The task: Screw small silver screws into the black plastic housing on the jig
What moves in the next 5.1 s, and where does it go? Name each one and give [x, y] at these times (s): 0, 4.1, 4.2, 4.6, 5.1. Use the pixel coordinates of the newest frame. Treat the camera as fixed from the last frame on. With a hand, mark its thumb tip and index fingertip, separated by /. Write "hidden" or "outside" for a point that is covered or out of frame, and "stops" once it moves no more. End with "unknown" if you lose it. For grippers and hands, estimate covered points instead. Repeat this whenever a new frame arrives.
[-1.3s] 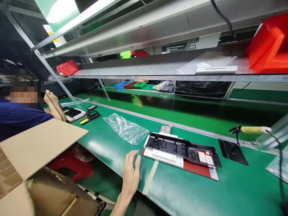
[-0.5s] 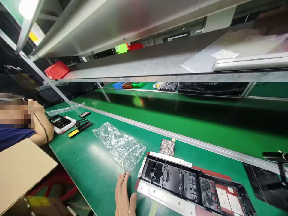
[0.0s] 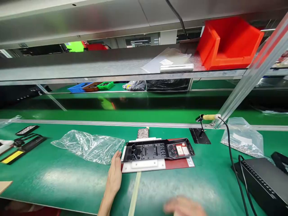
black plastic housing on jig: [158, 151] [185, 166] stops
left hand: [117, 159]/[118, 151] [168, 145]/[168, 147] [171, 154]/[171, 157] [179, 175]/[180, 178] [173, 178]/[180, 172]

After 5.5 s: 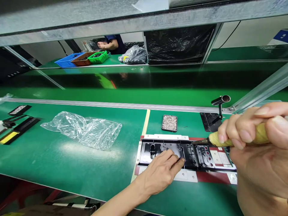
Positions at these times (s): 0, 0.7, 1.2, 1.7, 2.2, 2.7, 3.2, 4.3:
yellow-handled soldering iron: [224, 138] [203, 155] [199, 155] stops
left hand: [176, 166]/[183, 158] [152, 141]/[156, 134] [152, 141]/[155, 134] [152, 141]/[156, 135] [152, 141]/[156, 134] [153, 141]/[157, 135] [155, 140]/[159, 136] [169, 121]/[170, 121]
right hand: [261, 118]/[264, 115] [234, 134]/[222, 156] [218, 135]/[213, 156] [215, 138]/[211, 158] [217, 142]/[206, 157] [217, 138]/[213, 161] [222, 141]/[215, 164] [215, 142]/[209, 160]

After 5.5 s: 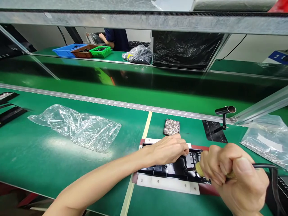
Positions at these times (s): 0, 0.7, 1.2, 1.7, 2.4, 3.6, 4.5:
left hand: [184, 152]/[183, 156] [173, 152]/[179, 158] [178, 152]/[182, 154] [168, 124]/[168, 127] [166, 122]/[167, 125] [164, 167]/[167, 165] [162, 134]/[165, 132]
right hand: [235, 151]/[227, 175] [232, 151]/[227, 175] [233, 151]/[225, 174] [228, 152]/[220, 173] [233, 147]/[224, 172] [231, 151]/[224, 175] [225, 149]/[219, 172]

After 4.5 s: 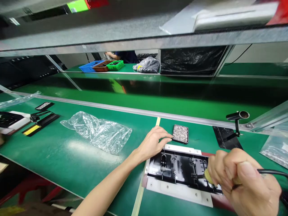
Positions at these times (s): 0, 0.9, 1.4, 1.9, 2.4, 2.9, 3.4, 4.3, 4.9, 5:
left hand: [170, 139]/[173, 137] [177, 131]/[176, 134] [173, 139]/[174, 141] [176, 158]/[174, 160] [170, 164]/[174, 160] [168, 167]/[174, 157] [171, 170]/[176, 158] [164, 162]/[169, 156] stops
right hand: [235, 155]/[231, 180] [235, 158]/[230, 181] [233, 154]/[229, 180] [233, 154]/[230, 179] [234, 154]/[231, 183] [235, 155]/[230, 182] [238, 154]/[235, 183] [246, 156]/[237, 179] [243, 154]/[232, 178] [244, 154]/[233, 179]

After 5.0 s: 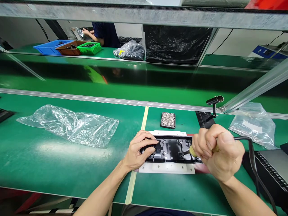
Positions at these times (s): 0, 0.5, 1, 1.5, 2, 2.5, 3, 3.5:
right hand: [221, 129]/[212, 151] [224, 131]/[214, 152] [225, 132]/[216, 154] stops

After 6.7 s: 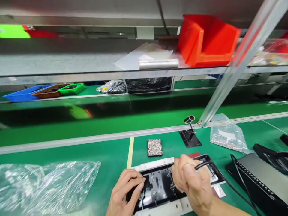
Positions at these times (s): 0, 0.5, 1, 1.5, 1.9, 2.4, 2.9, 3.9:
left hand: [140, 182]/[144, 179] [146, 180]/[150, 176] stops
right hand: [184, 162]/[185, 178] [191, 154]/[198, 177] [195, 154]/[201, 175] [192, 151]/[199, 174] [192, 153]/[197, 176] [190, 152]/[198, 176] [192, 153]/[197, 177] [193, 153]/[200, 176]

